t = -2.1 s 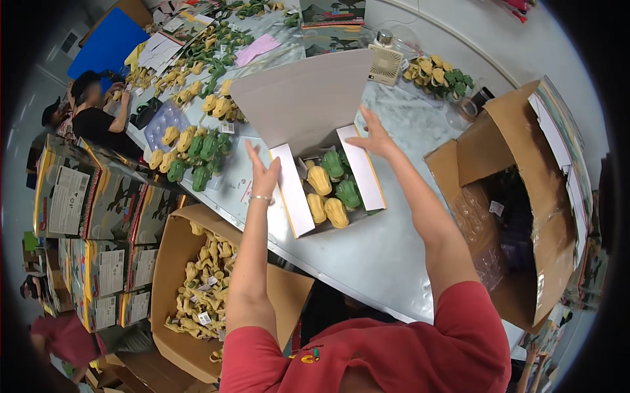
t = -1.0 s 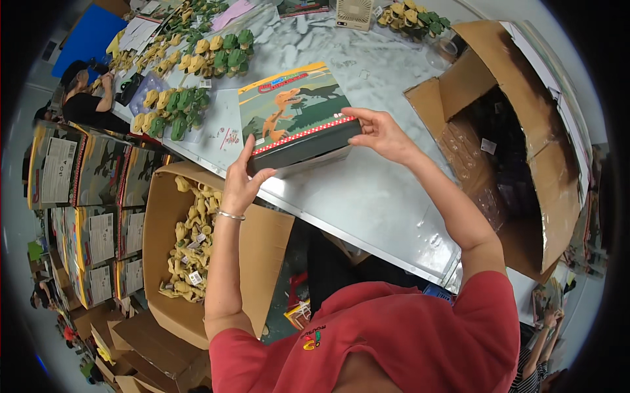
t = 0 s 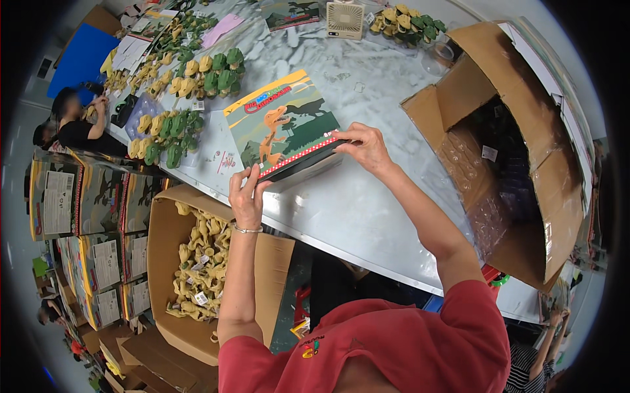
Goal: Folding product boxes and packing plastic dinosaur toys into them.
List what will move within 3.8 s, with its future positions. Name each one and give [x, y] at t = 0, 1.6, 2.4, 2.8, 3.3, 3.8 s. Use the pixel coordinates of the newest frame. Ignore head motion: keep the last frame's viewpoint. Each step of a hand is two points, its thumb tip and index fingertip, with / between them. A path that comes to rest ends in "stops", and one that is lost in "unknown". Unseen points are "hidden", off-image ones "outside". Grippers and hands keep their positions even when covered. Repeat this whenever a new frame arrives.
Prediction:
printed dinosaur product box: [283, 128] [296, 137] [303, 134] [293, 132] [313, 141] [318, 138]
strip of clear tape: hidden hidden [480, 279] [475, 285] [437, 275] [324, 173]
left hand: [268, 181]/[257, 164] [273, 157]/[275, 141] [272, 141]/[266, 123] [266, 136]/[252, 116] [293, 148]/[290, 140] [313, 169]/[316, 153]
right hand: [337, 149]/[333, 132] [405, 242]/[404, 237] [480, 282]/[476, 280] [469, 290]/[469, 288] [444, 270]/[442, 267] [324, 164]/[355, 135]

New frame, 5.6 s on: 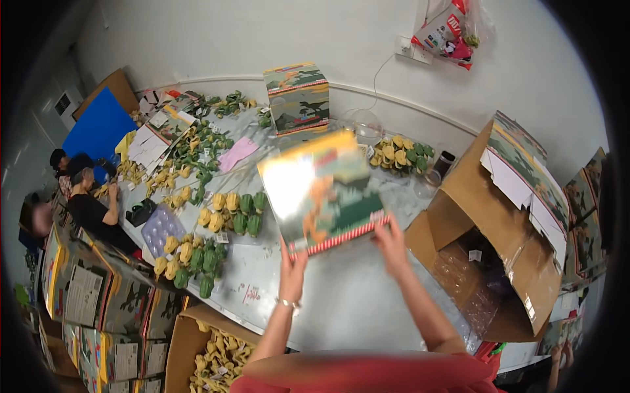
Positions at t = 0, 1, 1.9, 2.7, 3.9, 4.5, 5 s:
printed dinosaur product box: [323, 192] [291, 52] stops
printed dinosaur product box: [527, 182] [527, 182] [527, 186] [575, 148] [401, 299] [406, 300] [417, 300]
left hand: [302, 251]/[281, 235] [262, 81]/[244, 74] [322, 285]/[321, 274] [280, 352]/[276, 338] [310, 314]/[311, 315] [307, 313]/[308, 317] [306, 311]/[308, 311]
right hand: [375, 223]/[377, 208] [311, 64]/[318, 53] [526, 217]/[530, 216] unknown

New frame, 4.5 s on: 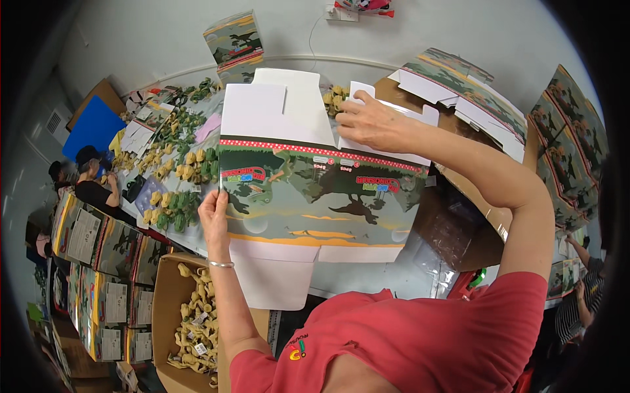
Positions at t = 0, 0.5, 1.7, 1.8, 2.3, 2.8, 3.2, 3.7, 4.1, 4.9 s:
printed dinosaur product box: [320, 192] [329, 189] [336, 192] [330, 190] [316, 219] [325, 216] [321, 213] [315, 224] [318, 225] [320, 231]
left hand: [224, 189]/[227, 197] [227, 193]/[233, 198] [241, 203]/[273, 177] [257, 199]/[264, 168] [270, 217]/[264, 195] [290, 219]/[286, 201] [319, 245]/[305, 223] [313, 245]/[302, 229] [304, 246]/[297, 241] [323, 247]/[318, 238]
right hand: [360, 129]/[347, 127] [369, 98]/[364, 75] [294, 219]/[304, 215] [296, 231]/[303, 223] [300, 214]/[309, 208] [324, 256]/[322, 244] [363, 207]/[360, 195] [333, 193]/[320, 170] [325, 225]/[303, 198] [319, 202]/[314, 186]

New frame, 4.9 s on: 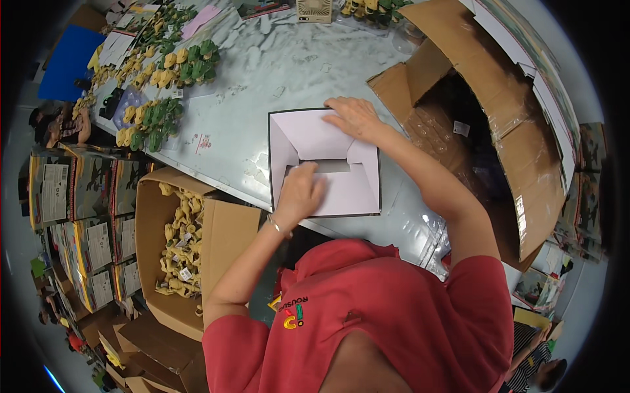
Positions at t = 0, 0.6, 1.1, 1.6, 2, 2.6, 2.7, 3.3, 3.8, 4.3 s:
printed dinosaur product box: [324, 162] [321, 167] [319, 168] [321, 168] [322, 170] [328, 167] [330, 172] [331, 172] [339, 183] [344, 188]
left hand: [326, 185]/[320, 171] [297, 146]/[284, 135] [297, 147]/[297, 143] [325, 196]/[322, 175] [348, 227]/[343, 196] [352, 224]/[341, 195] [349, 228]/[336, 196] [340, 225]/[320, 190] [280, 203]/[281, 195] [280, 210]/[287, 197]
right hand: [329, 124]/[325, 101] [337, 129]/[331, 110] [336, 131]/[330, 111] [334, 133]/[328, 104] [347, 151]/[344, 142] [351, 169]/[351, 165] [352, 176]/[350, 173] [327, 140]/[326, 112] [340, 158]/[341, 122] [350, 175]/[355, 130]

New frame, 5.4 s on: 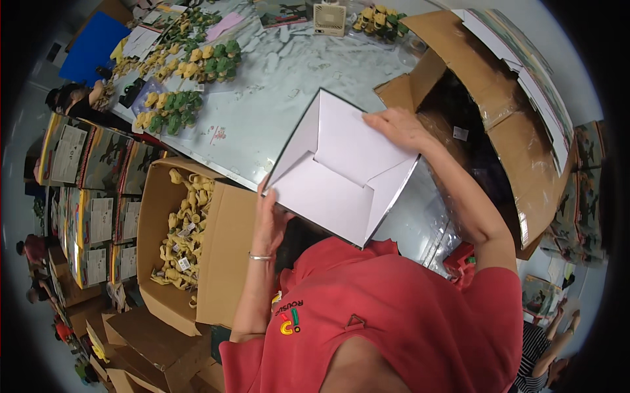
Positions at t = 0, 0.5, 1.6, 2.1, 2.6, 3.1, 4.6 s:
printed dinosaur product box: [342, 167] [341, 110] [286, 130] [298, 132] [325, 153] [352, 156] [257, 97]
left hand: [274, 189]/[273, 176] [254, 166]/[252, 161] [357, 157]/[353, 134] [236, 144]/[232, 134] [269, 177]/[271, 156] [303, 188]/[300, 152] [241, 190]/[248, 186]
right hand: [366, 118]/[371, 121] [344, 231]/[327, 220] [360, 180]/[367, 131] [358, 83]/[360, 96] [389, 86]/[399, 100] [339, 164]/[343, 154] [331, 34]/[331, 38]

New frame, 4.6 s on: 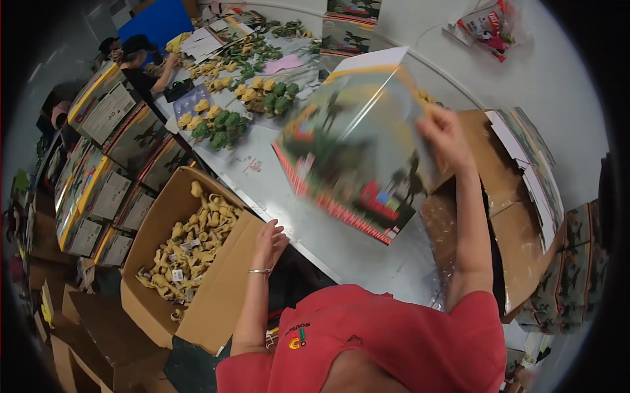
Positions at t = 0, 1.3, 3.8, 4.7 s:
printed dinosaur product box: [359, 152] [329, 138] [297, 163] [286, 163]
tray of yellow and green toy dinosaurs: [424, 107] [424, 107] [373, 198] [375, 186]
left hand: [272, 222]/[276, 221] [294, 150]/[290, 137] [269, 167]/[263, 151] [343, 164]/[344, 170]
right hand: [416, 123]/[411, 125] [407, 132]/[408, 132] [346, 234]/[343, 231] [406, 180]/[406, 181]

